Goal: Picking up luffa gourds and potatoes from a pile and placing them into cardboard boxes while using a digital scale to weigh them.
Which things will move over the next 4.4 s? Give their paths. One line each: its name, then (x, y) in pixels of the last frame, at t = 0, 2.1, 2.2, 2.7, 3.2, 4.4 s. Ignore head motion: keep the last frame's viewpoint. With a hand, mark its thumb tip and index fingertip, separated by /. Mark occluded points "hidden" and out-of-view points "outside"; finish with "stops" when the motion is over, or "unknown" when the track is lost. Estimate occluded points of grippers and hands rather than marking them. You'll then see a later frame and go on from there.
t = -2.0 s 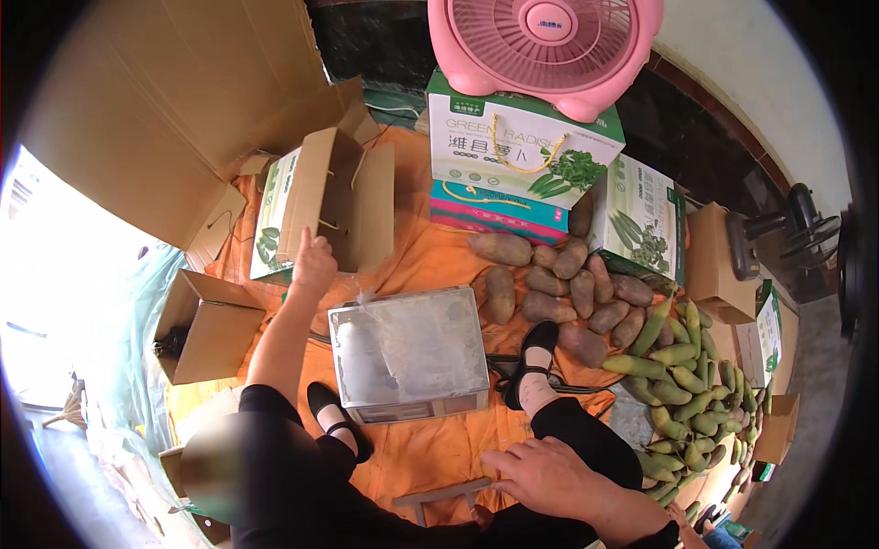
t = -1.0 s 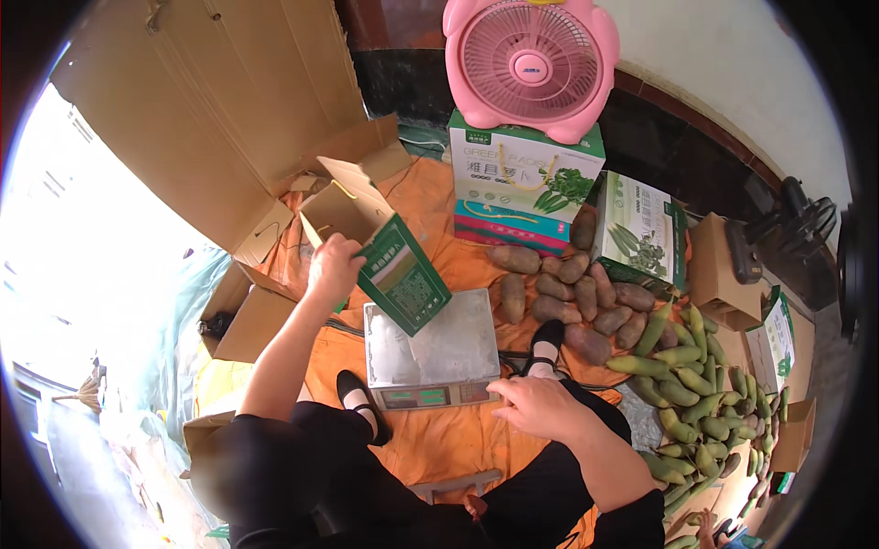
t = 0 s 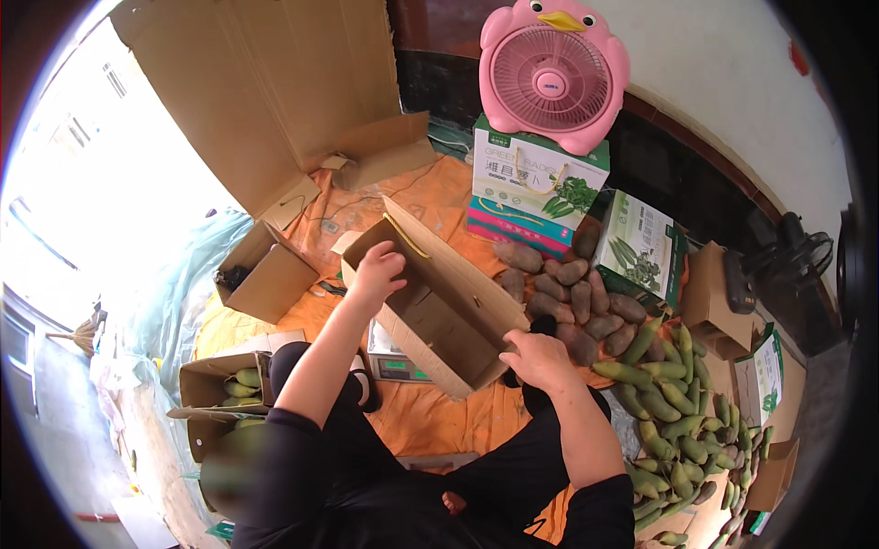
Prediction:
green and white cardboard gift box with yellow handles: (433, 302) (431, 292) (431, 295) (412, 295) (411, 295) (421, 310)
left hand: (401, 258)/(392, 247) (412, 341)/(410, 331) (403, 340)/(401, 330) (385, 337)/(378, 313) (385, 332)/(373, 316) (384, 344)/(375, 339)
right hand: (503, 357)/(511, 343) (513, 324)/(523, 303) (506, 326)/(518, 305) (456, 305)/(467, 293) (578, 347)/(580, 334) (600, 368)/(602, 361)

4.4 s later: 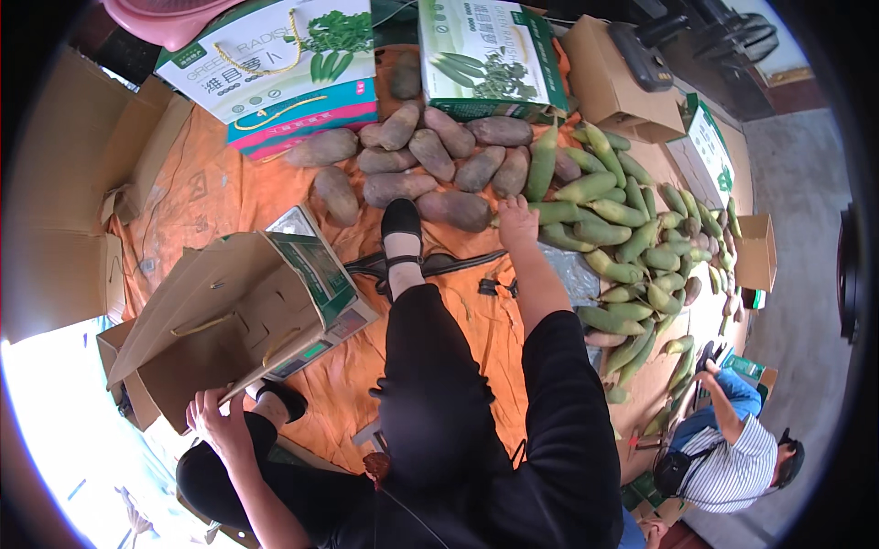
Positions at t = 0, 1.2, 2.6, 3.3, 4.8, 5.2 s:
green and white cardboard gift box with yellow handles: (240, 323) (225, 328) (219, 322) (222, 332) (224, 330) (231, 335)
green gourd with tapered tip: (549, 213) (537, 212) (262, 337) hidden (292, 314) (292, 314)
green gourd: hidden hidden hidden hidden (538, 337) (542, 257)
right hand: (504, 219)/(501, 208) (530, 227)/(535, 198) (242, 351)/(222, 317) (489, 322)/(494, 309) (529, 360)/(534, 348) (533, 317)/(542, 289)

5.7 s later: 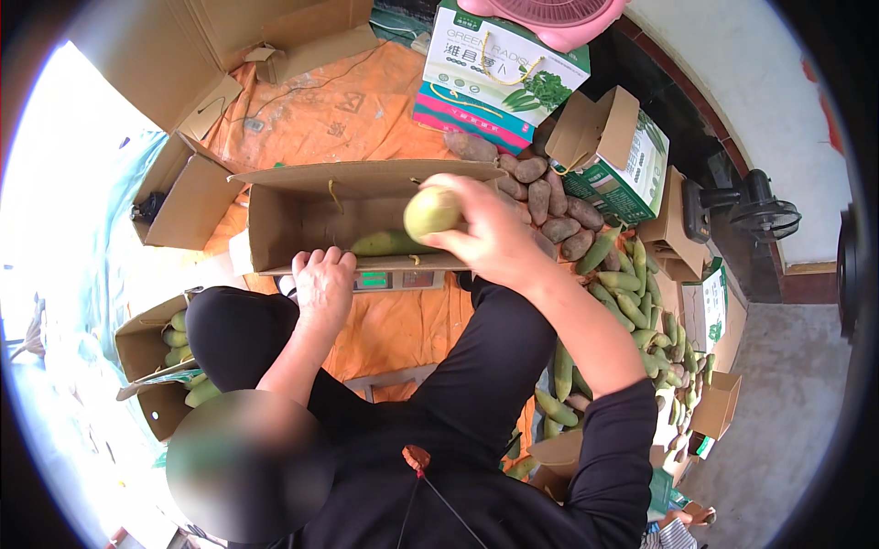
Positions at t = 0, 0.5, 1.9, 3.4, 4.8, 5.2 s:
green and white cardboard gift box with yellow handles: (364, 220) (372, 220) (404, 195) (374, 197) stops
green gourd: (433, 213) (383, 219) (405, 210) stops
green gourd: hidden hidden (502, 416) (529, 388) (360, 232) (360, 232)
left hand: (354, 274)/(348, 269) (351, 272)/(349, 266) (313, 266)/(321, 213) (311, 264)/(317, 251) (303, 252)/(310, 228) (300, 248)/(307, 224)
right hand: (435, 239)/(434, 190) (397, 210)/(395, 202) (494, 369)/(497, 362) (558, 377)/(546, 375) (564, 244)/(552, 233) (490, 369)/(488, 367)

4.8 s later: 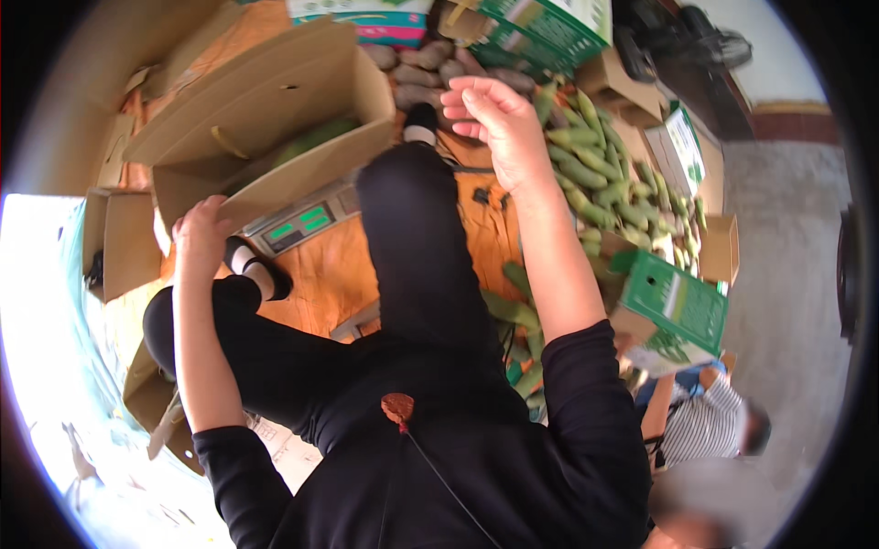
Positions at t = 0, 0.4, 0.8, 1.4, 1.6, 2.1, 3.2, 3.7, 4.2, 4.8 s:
green gourd with pale end: hidden (527, 270) (527, 270) (524, 269) (512, 264) (503, 258) (288, 114) (257, 162) (278, 147) (290, 140)
left hand: (223, 225)/(221, 200) (218, 224)/(215, 198) (215, 221)/(213, 196) (220, 221)/(216, 199) (217, 225)/(213, 202) (221, 225)/(218, 200) (233, 230)/(234, 216) (230, 231)/(235, 217) (231, 229)/(233, 220) (221, 225)/(221, 195)
right hand: (464, 93)/(449, 90) (466, 267)/(464, 265) (476, 291)/(476, 291) (518, 296)/(528, 298) (504, 289)/(507, 295) (501, 274)/(498, 284) (337, 100)/(352, 117) (277, 149)/(301, 141) (297, 133)/(318, 128) (295, 66)/(304, 51)

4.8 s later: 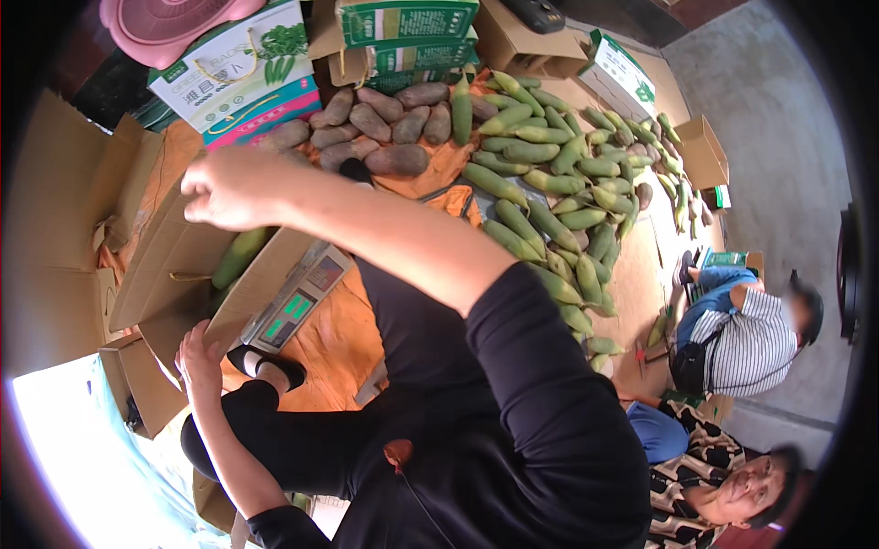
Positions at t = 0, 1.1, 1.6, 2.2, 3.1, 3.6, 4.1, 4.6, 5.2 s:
green and white cardboard gift box with yellow handles: (220, 274) (204, 258) (208, 259) (209, 263) (212, 260) (210, 257) (221, 259) (213, 265) (213, 265)
green gourd with pale end: (552, 284) (552, 284) (552, 284) (536, 288) (409, 164) (209, 273) (194, 314) stops
plump green gourd: (490, 325) (490, 325) (490, 325) (490, 325) (490, 325) (490, 325) (490, 325) (490, 325) (462, 313)
left hand: (214, 347)/(203, 323) (206, 332)/(192, 305) (210, 334)/(196, 306) (215, 342)/(199, 316) (223, 338)/(215, 325) (223, 338)/(214, 324) (214, 339)/(205, 322) stops
right hand: (191, 216)/(196, 192) (468, 326)/(473, 325) (499, 315)/(499, 314) (547, 311)/(560, 293) (473, 202)/(478, 166) (231, 275)/(226, 243) (371, 162)/(361, 142) (502, 305)/(506, 297) (463, 345)/(476, 328)

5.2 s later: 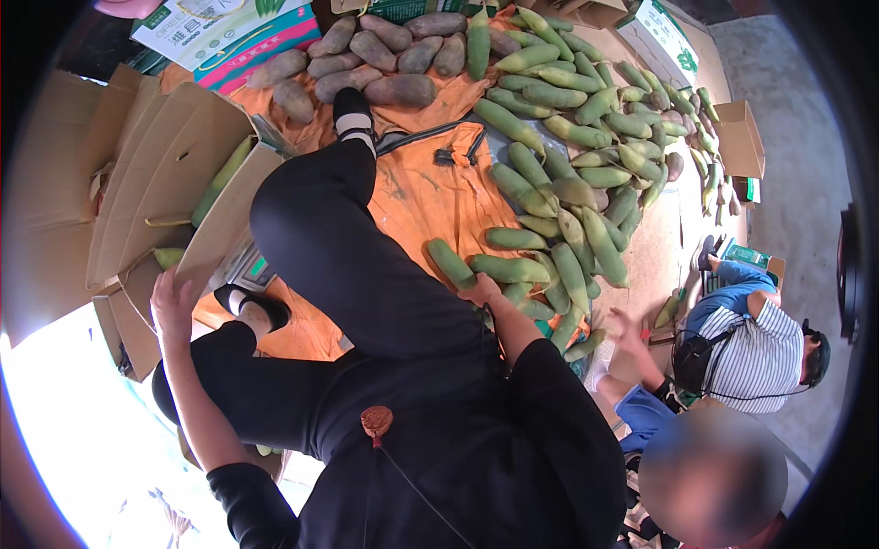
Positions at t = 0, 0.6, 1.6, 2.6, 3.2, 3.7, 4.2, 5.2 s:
plump green gourd: (452, 265) (445, 263) (216, 110) hidden hidden hidden hidden hidden
right hand: (460, 297)/(477, 279) (448, 295)/(466, 279) (292, 144)/(304, 86) (214, 239)/(207, 218) (217, 244)/(206, 220) stops

